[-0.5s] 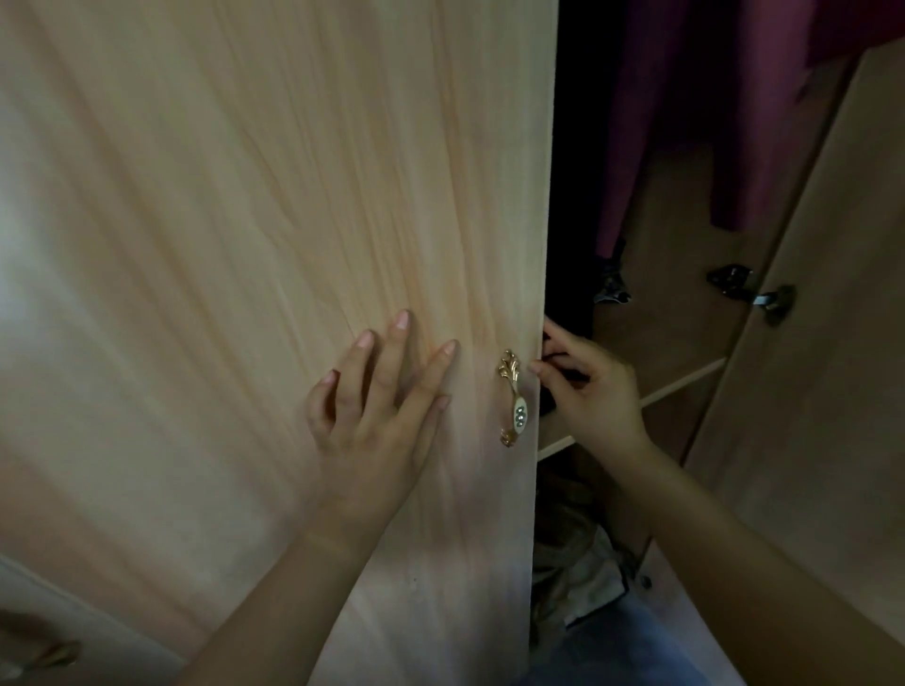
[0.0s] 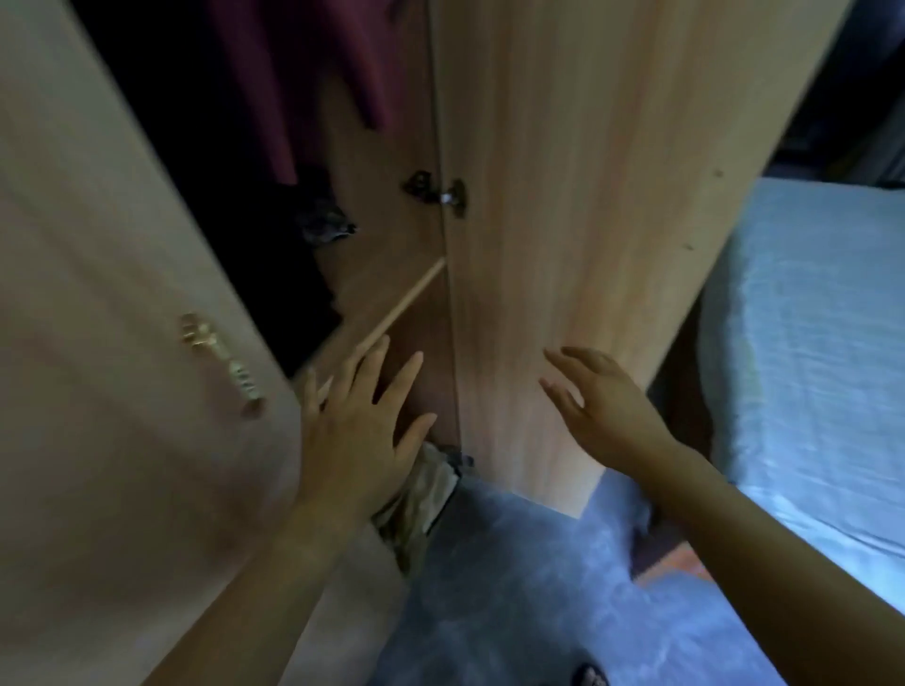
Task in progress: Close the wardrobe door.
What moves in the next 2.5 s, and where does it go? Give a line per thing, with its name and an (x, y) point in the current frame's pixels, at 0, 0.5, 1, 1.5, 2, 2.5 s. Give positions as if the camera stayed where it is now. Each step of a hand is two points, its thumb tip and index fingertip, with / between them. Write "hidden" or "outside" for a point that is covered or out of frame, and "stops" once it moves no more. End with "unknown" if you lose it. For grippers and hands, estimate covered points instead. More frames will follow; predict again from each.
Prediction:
light wooden wardrobe door with ornate handle: (594, 226) (594, 226) (604, 184) (502, 246) (385, 175) (305, 164)
left hand: (426, 413)/(406, 359) (655, 301)/(623, 274) (662, 303)/(615, 285) (640, 343)/(569, 326) (436, 344)/(358, 309) (262, 310)/(186, 236)
right hand: (543, 382)/(547, 351) (748, 214)/(753, 178) (749, 192)/(739, 178) (641, 276)/(612, 203) (414, 285)/(380, 197) (321, 278)/(286, 192)

